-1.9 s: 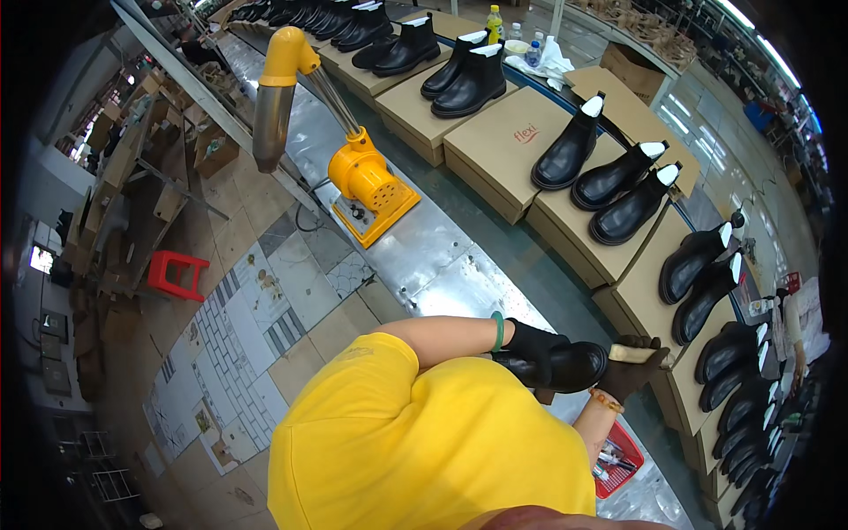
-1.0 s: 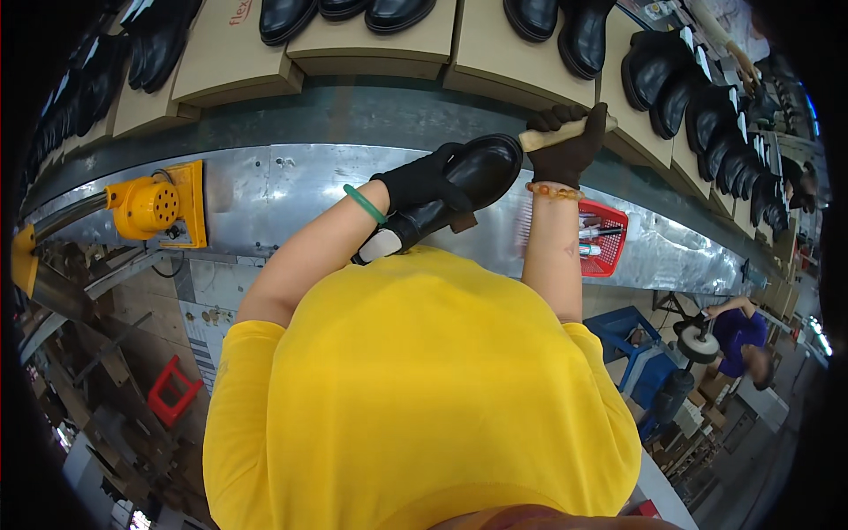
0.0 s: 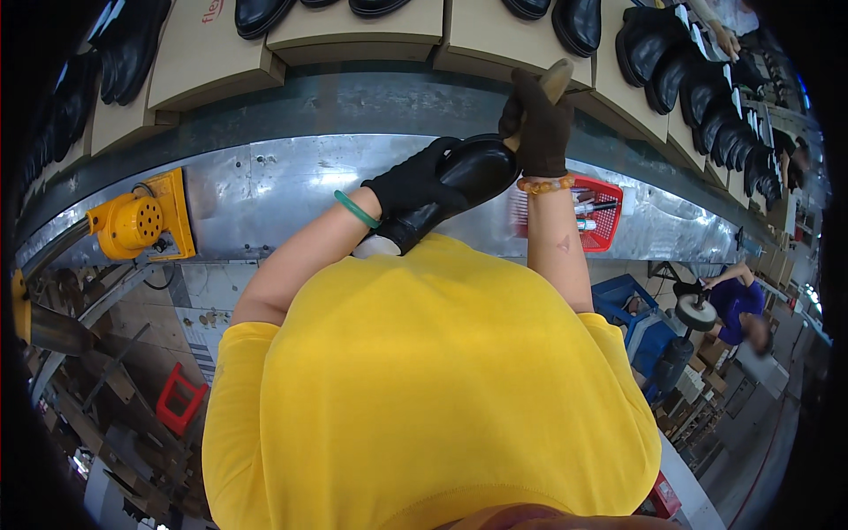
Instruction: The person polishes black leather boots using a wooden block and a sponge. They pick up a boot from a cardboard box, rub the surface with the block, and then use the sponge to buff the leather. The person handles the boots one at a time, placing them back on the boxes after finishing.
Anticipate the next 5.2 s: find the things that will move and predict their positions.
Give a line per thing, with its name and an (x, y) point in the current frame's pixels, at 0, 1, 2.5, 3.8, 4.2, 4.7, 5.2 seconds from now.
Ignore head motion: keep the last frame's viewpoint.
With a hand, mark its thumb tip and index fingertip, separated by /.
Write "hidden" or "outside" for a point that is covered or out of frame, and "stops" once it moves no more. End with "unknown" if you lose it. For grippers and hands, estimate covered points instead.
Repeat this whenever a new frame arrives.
black leather ankle boot: (444, 192) (421, 205) (344, 94) (416, 112) (406, 140) (401, 162) (294, 107)
wooden polishing block: (541, 101) (532, 128) (426, 169) (462, 196) (512, 131) (472, 131) (428, 86)
left hand: (463, 204)/(462, 147) (433, 223)/(437, 158) (331, 92)/(324, 30) (283, 73)/(282, 18) (289, 136)/(281, 76) (377, 182)/(335, 120) (326, 171)/(332, 126)
right hand: (520, 73)/(523, 88) (540, 92)/(528, 108) (421, 133)/(399, 123) (469, 130)/(447, 134) (509, 115)/(481, 103) (458, 91)/(437, 93) (405, 42)/(381, 47)

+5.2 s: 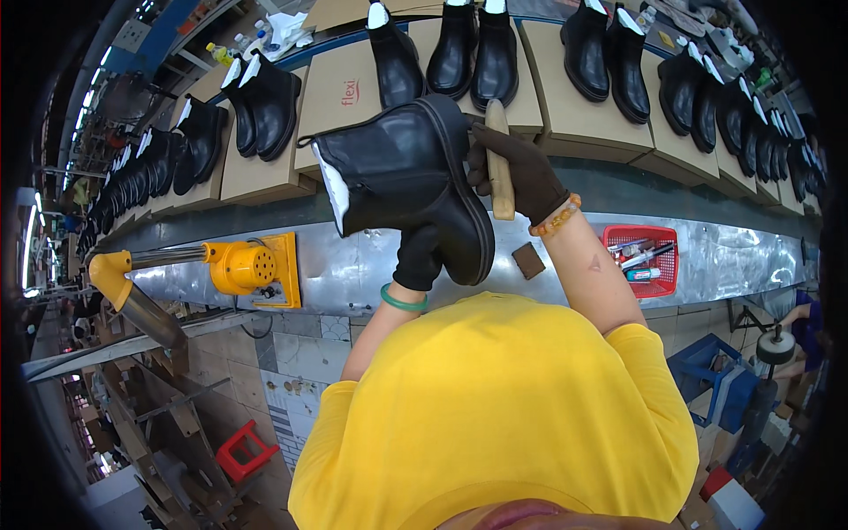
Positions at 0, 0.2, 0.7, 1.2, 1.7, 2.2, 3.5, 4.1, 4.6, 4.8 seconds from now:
black leather ankle boot: (408, 179) (396, 179) (361, 177) (333, 141) (348, 76) (345, 83) stops
wooden polishing block: (500, 160) (496, 173) (508, 189) (526, 203) (543, 213) (523, 209) (528, 234) stops
left hand: (431, 233)/(433, 200) (411, 216)/(420, 190) (359, 194)/(382, 171) (349, 150)/(346, 144) (371, 79)/(334, 76) (375, 133)/(348, 124) (408, 99)/(389, 102) (315, 198)/(319, 195) (217, 173)/(221, 175) (205, 170)/(215, 178)
right hand: (479, 130)/(464, 136) (482, 140)/(462, 144) (498, 157)/(481, 162) (519, 172)/(505, 178) (536, 182)/(529, 185) (510, 184)/(509, 187) (512, 217)/(515, 223) (510, 213)/(513, 222) (513, 213)/(517, 220) (516, 215)/(519, 219)

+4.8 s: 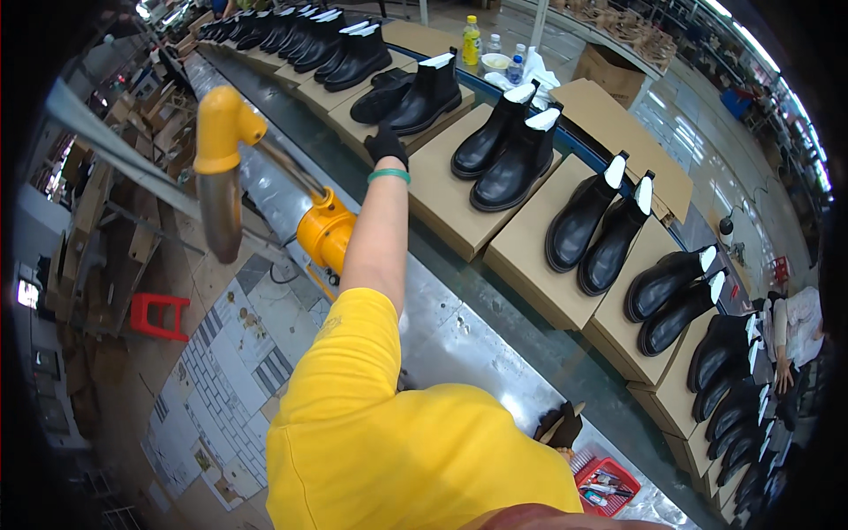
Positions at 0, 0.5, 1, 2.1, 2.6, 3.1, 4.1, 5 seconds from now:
black leather ankle boot: (380, 98) (388, 96) (390, 102) hidden (612, 421) (635, 474) (605, 461) (644, 450)
wooden polishing block: (559, 424) (571, 420) (565, 429) (570, 405) (592, 448) (600, 462) (619, 491) (614, 487)
left hand: (382, 116)/(379, 128) (355, 105)/(352, 120) (394, 86)/(386, 87) (575, 248)/(579, 235) (596, 333)/(606, 320) (665, 412)/(688, 375) (588, 337)/(599, 334) (595, 364)/(612, 349)
right hand: (567, 403)/(566, 407) (568, 402)/(565, 410) (565, 407)/(562, 414) (567, 398)/(562, 396) (616, 435)/(613, 420) (618, 469)/(611, 447) (625, 483)/(638, 455) (634, 476)/(641, 454)

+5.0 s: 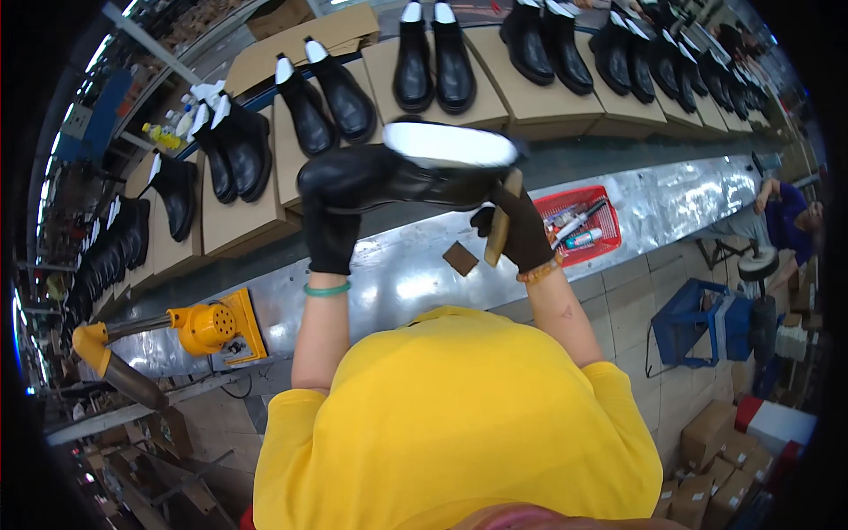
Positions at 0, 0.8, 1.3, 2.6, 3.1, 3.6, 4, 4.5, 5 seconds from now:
black leather ankle boot: (411, 170) (423, 213) (425, 234) (379, 237) (343, 254) (276, 264) (256, 325) (248, 394) (205, 411)
wooden polishing block: (502, 217) (484, 178) (482, 177) (463, 209) (447, 221) (384, 248) (338, 289) (346, 274) (375, 248)
left hand: (311, 190)/(326, 165) (409, 182)/(405, 159) (369, 227)/(377, 213) (302, 233)/(309, 209) (273, 244)/(291, 223) (285, 285)/(268, 268) (270, 332)/(265, 309) (247, 404)/(240, 386) (203, 417)/(198, 406)
right hand: (495, 190)/(484, 171) (452, 166)/(457, 137) (460, 167)/(456, 150) (457, 190)/(451, 179) (427, 224)/(420, 192) (355, 242)/(353, 217) (315, 303)/(307, 272) (312, 264)/(309, 261) (341, 207)/(339, 207)

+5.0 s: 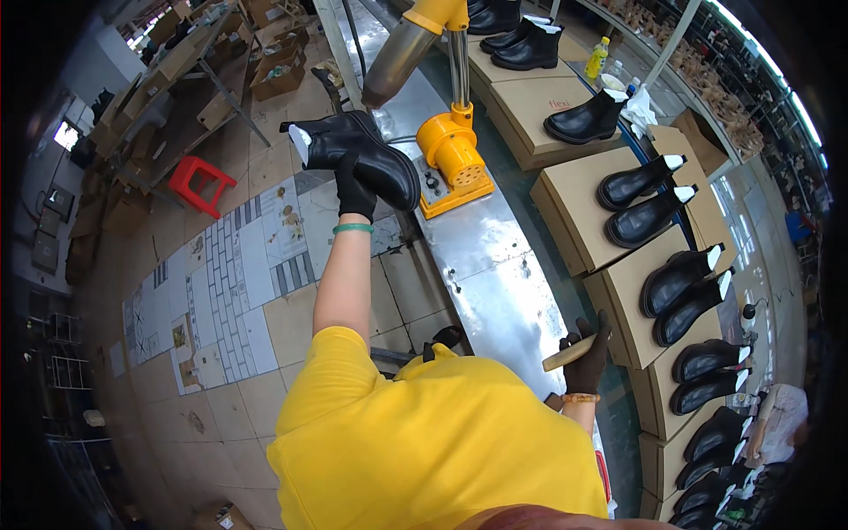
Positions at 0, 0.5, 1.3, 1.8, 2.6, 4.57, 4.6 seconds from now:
black leather ankle boot: (355, 155) (367, 170) (335, 152) (449, 228) (608, 428) (601, 478) (602, 478)
wooden polishing block: (571, 352) (576, 342) (567, 352) (604, 353) (644, 496) outside outside
left hand: (349, 154)/(357, 144) (362, 165)/(360, 156) (327, 141)/(332, 134) (439, 241)/(454, 227) (594, 422)/(598, 429) (602, 478)/(599, 482) (602, 478)/(599, 482)
right hand: (609, 323)/(601, 311) (598, 323)/(596, 313) (559, 342)/(564, 339) (616, 332)/(606, 332) (666, 497)/(650, 494) (644, 528)/(630, 527) (645, 528)/(630, 526)

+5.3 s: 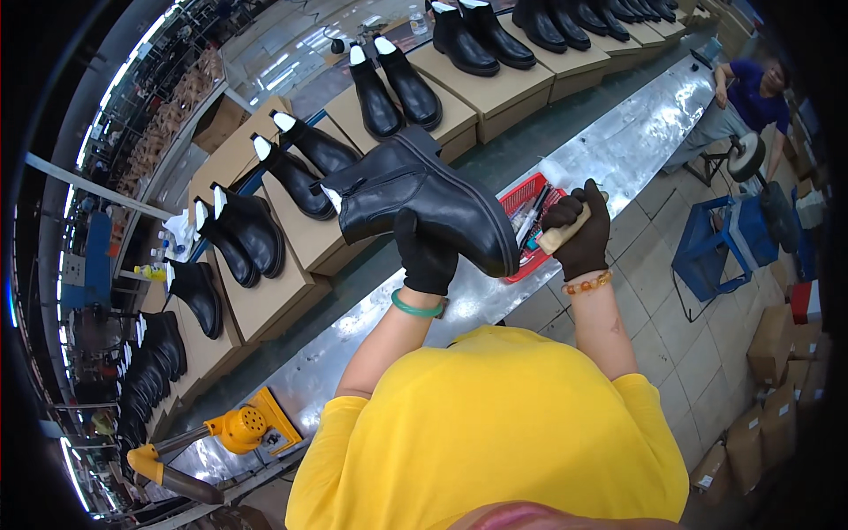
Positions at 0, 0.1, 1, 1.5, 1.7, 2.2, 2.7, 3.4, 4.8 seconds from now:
black leather ankle boot: (421, 199) (417, 202) (440, 235) (434, 247) (444, 241) (455, 253) (424, 257) (422, 262) hidden
wooden polishing block: (571, 223) (568, 222) (534, 188) (526, 203) (548, 197) (513, 226) (503, 243) hidden (512, 194)
left hand: (402, 212)/(423, 182) (400, 221)/(423, 189) (438, 272)/(451, 241) (426, 287)/(445, 250) (451, 286)/(437, 234) (440, 285)/(434, 234) (408, 293)/(439, 255) (383, 237)/(342, 191) (210, 359)/(204, 358)
right hand: (590, 180)/(586, 203) (591, 180)/(585, 202) (571, 143)/(526, 155) (558, 160)/(515, 177) (571, 147)/(539, 155) (492, 206)/(481, 174) (494, 260)/(475, 217) (460, 280)/(439, 284) (517, 162)/(505, 155)

